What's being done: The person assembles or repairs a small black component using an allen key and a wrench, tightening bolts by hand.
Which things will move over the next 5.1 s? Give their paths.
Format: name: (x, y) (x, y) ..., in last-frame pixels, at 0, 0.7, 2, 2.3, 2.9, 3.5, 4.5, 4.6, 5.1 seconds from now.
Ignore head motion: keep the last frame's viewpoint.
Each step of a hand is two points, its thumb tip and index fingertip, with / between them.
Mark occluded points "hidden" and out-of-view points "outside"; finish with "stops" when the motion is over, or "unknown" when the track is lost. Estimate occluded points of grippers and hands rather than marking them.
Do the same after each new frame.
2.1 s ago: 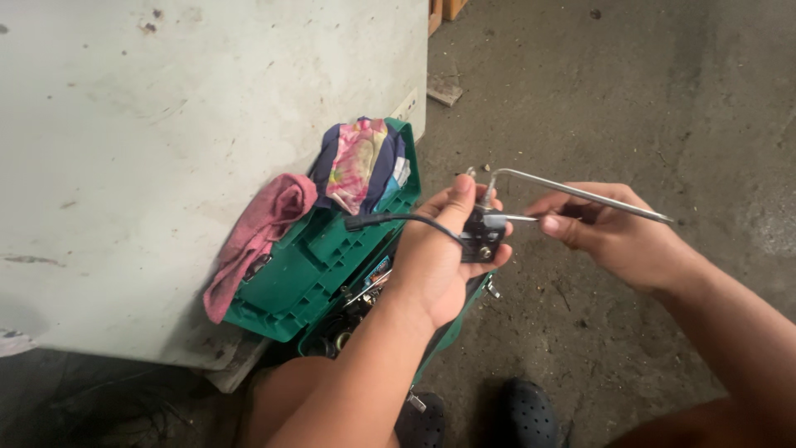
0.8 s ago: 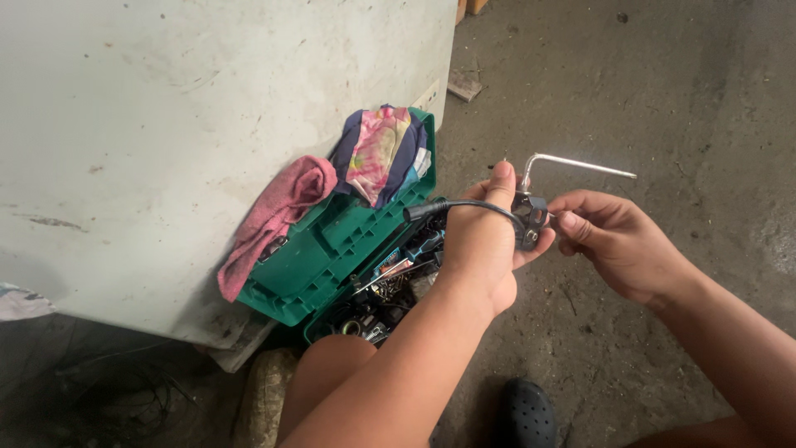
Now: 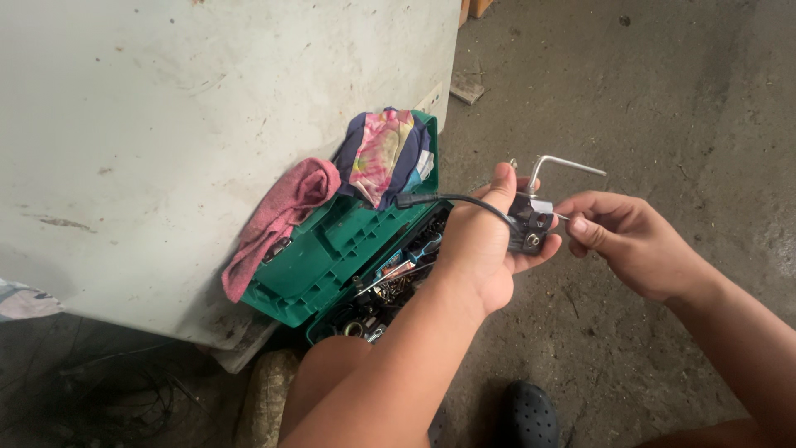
black component with bracket and cable: (530, 225) (483, 220) (474, 239) (486, 240) (485, 240) (508, 252) (487, 233) (488, 233) (492, 236)
silver L-shaped allen key: (563, 163) (563, 116) (554, 145) (572, 152) (567, 155) (563, 187) (546, 153) (546, 153) (552, 151)
small silver wrench: (570, 219) (578, 190) (566, 215) (568, 217) (581, 212) (586, 221) (566, 231) (565, 231) (573, 220)
left hand: (501, 168)/(531, 187) (448, 156)/(489, 181) (442, 173)/(479, 200) (451, 172)/(482, 205) (463, 169)/(496, 202) (500, 196)/(515, 217) (467, 179)/(486, 195) (466, 177)/(487, 195) (470, 175)/(493, 200)
right hand: (575, 223)/(554, 222) (591, 204)/(587, 187) (568, 222)/(586, 204) (566, 228)/(587, 206) (558, 227)/(613, 191) (593, 188)/(596, 175) (557, 241)/(562, 228) (556, 241)/(562, 230) (581, 238)/(582, 215)

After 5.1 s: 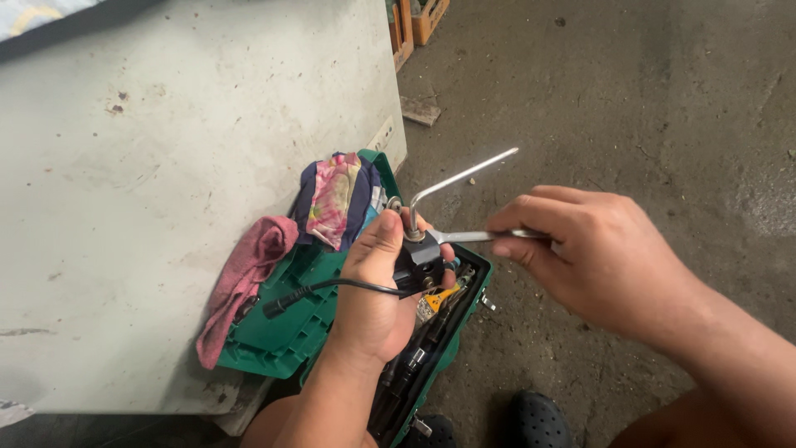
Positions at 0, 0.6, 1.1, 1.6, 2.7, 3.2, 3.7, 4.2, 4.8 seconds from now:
black component with bracket and cable: (420, 264) (418, 286) (427, 289) (422, 267) (413, 277) (414, 270) (427, 267) stops
silver L-shaped allen key: (456, 177) (488, 194) (500, 199) (462, 175) (474, 178) (454, 176) (444, 200) (439, 201) (440, 208)
small silver wrench: (490, 235) (491, 245) (484, 248) (476, 251) (476, 234) (464, 229) (453, 246) (450, 246) (469, 238)
left hand: (387, 213)/(415, 230) (380, 220)/(418, 249) (393, 223)/(431, 253) (385, 212)/(419, 232) (386, 218)/(420, 239) (387, 222)/(413, 232) (393, 232)/(424, 239) stops
right hand: (498, 251)/(499, 228) (497, 260)/(476, 249) (493, 257)/(492, 249) (474, 259)/(483, 257) (489, 238)/(503, 223) (477, 236)/(487, 226) (463, 259)/(465, 253) (459, 264)/(468, 262) (479, 246)/(478, 234)

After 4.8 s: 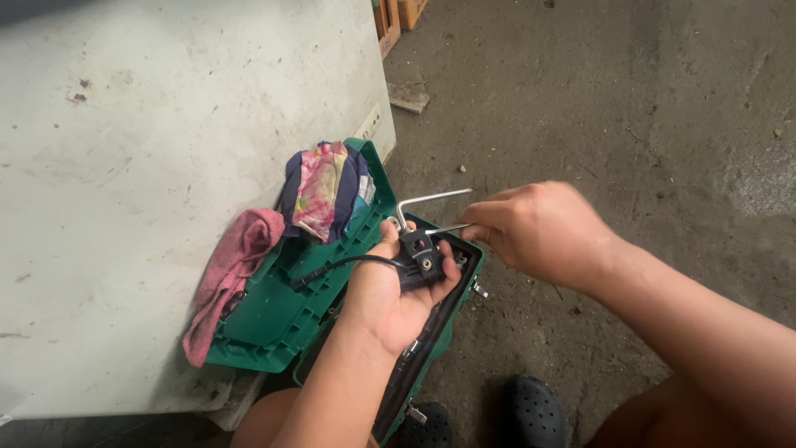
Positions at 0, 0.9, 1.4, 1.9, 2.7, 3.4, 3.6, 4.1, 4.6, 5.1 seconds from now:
black component with bracket and cable: (419, 259) (422, 264) (423, 258) (415, 252) (409, 253) (424, 257) (423, 261) (415, 254) (422, 246) (460, 244)
silver L-shaped allen key: (428, 198) (435, 200) (436, 191) (420, 190) (419, 190) (423, 199) (415, 204) (397, 198) (393, 189) (391, 186)
small silver wrench: (456, 228) (452, 231) (454, 229) (435, 234) (441, 222) (455, 224) (453, 226) (487, 178) (450, 201) (487, 179)
left hand: (385, 226)/(408, 230) (388, 226)/(413, 233) (392, 221)/(414, 227) (381, 220)/(407, 226) (374, 221)/(402, 226) (391, 220)/(415, 229) (389, 222)/(416, 231) (375, 209)/(400, 219) (386, 216)/(413, 221) (390, 215)/(436, 209)
right hand: (467, 236)/(466, 223) (476, 241)/(461, 221) (460, 240)/(455, 233) (435, 242)/(450, 247) (449, 229)/(459, 230) (460, 232)/(471, 226) (466, 231)/(468, 220) (472, 209)/(485, 215) (432, 245)/(435, 237) (474, 221)/(451, 216)

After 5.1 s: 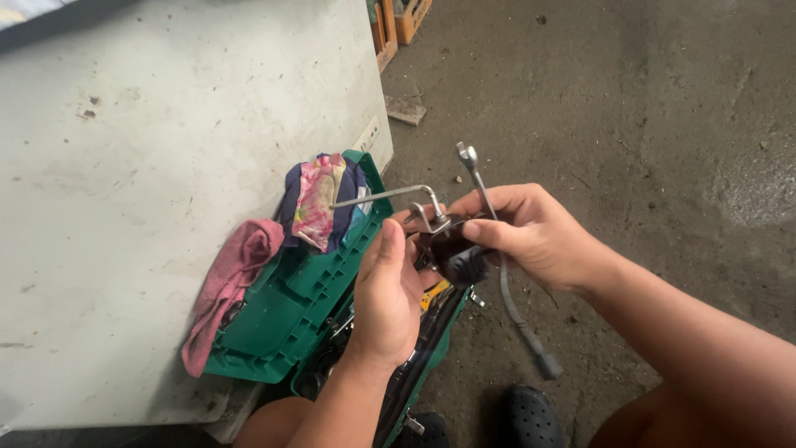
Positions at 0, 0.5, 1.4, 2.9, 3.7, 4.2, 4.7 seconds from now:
black component with bracket and cable: (455, 251) (462, 263) (457, 255) (419, 270) (405, 262) (407, 264) (421, 272)
silver L-shaped allen key: (388, 194) (371, 216) (387, 191) (420, 222) (374, 213) (370, 209) (375, 204)
small silver wrench: (481, 188) (476, 199) (479, 191) (457, 247) (434, 245) (458, 246) (435, 246)
left hand: (387, 223)/(432, 217) (428, 243)/(447, 211) (421, 253)/(452, 201) (405, 225)/(435, 237) (384, 222)/(413, 237) (388, 220)/(418, 235) (411, 224)/(418, 243)
right hand: (469, 228)/(447, 224) (469, 235)/(445, 228) (475, 222)/(451, 221) (506, 255)/(477, 247) (482, 269)/(449, 242) (482, 255)/(465, 236) (480, 263)/(457, 240)

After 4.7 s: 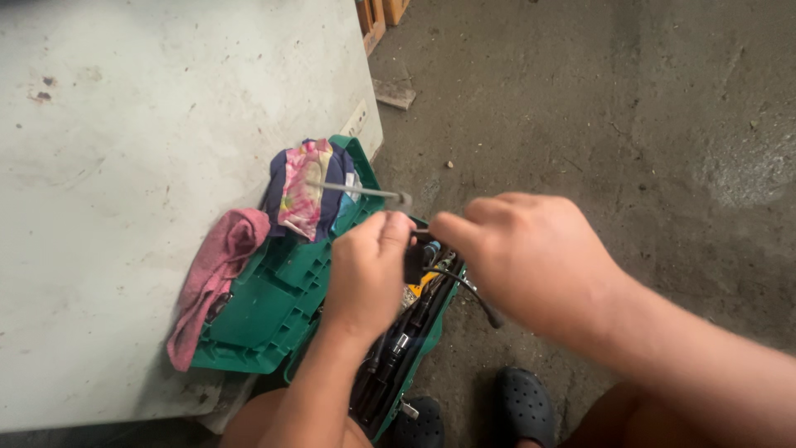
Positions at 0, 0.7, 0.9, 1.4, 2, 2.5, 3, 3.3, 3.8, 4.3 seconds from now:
black component with bracket and cable: (412, 260) (389, 254) (384, 259) (384, 259) (392, 255) (385, 256) (375, 258) (385, 261) stops
silver L-shaped allen key: (363, 190) (325, 190) (318, 193) (333, 201) (322, 209) (326, 213) (317, 212) (323, 214) (328, 216) (324, 221)
small silver wrench: (425, 233) (414, 231) (408, 235) (408, 234) (411, 231) (406, 237) (425, 235) (410, 239) (437, 231) (418, 234)
left hand: (400, 211)/(409, 230) (335, 190)/(396, 218) (324, 186)/(390, 224) (349, 193)/(387, 195) (347, 193)/(366, 192) (352, 196)/(367, 197) (351, 200)/(364, 198) (363, 205)/(374, 205) (364, 205)/(377, 207) (367, 211)/(378, 214)
right hand: (471, 250)/(448, 226) (474, 251)/(431, 227) (469, 252)/(425, 232) (463, 250)/(424, 228) (466, 242)/(424, 224) (470, 257)/(426, 237) (487, 241)/(449, 217) (464, 259)/(425, 224) (466, 257)/(421, 231) (432, 260)/(412, 242)

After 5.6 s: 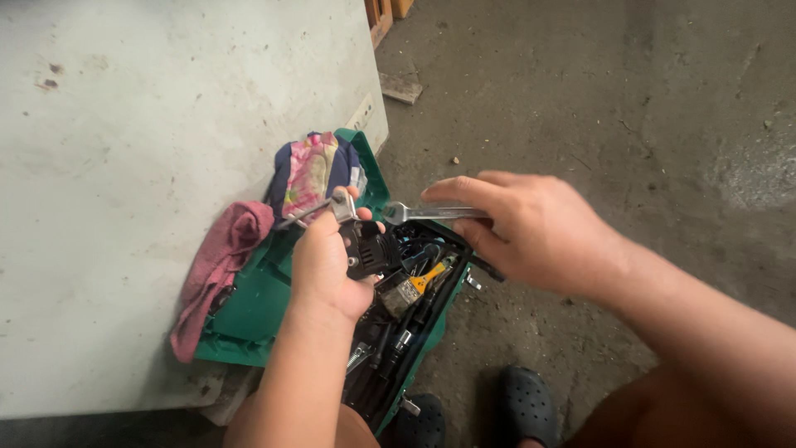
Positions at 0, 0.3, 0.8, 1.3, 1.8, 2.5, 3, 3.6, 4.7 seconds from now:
black component with bracket and cable: (368, 248) (383, 255) (387, 258) (384, 258) (382, 255) (388, 256) (386, 258) (374, 253) (383, 264)
small silver wrench: (442, 214) (415, 230) (430, 241) (393, 235) (418, 231) (401, 231) stops
left hand: (340, 195)/(351, 197) (356, 197)/(369, 198) (364, 202)/(375, 203) (355, 204)/(368, 204) (348, 195)/(363, 196) (356, 200)/(369, 198) (357, 201)/(373, 201) (341, 201)/(354, 196) (350, 205)/(369, 204)
right hand: (463, 228)/(435, 193) (455, 237)/(430, 223) (454, 269)/(405, 231) (451, 252)/(406, 227) (429, 238)/(403, 226) (454, 246)/(419, 223) (445, 245)/(408, 224) (439, 244)/(414, 230) (451, 247)/(415, 223)

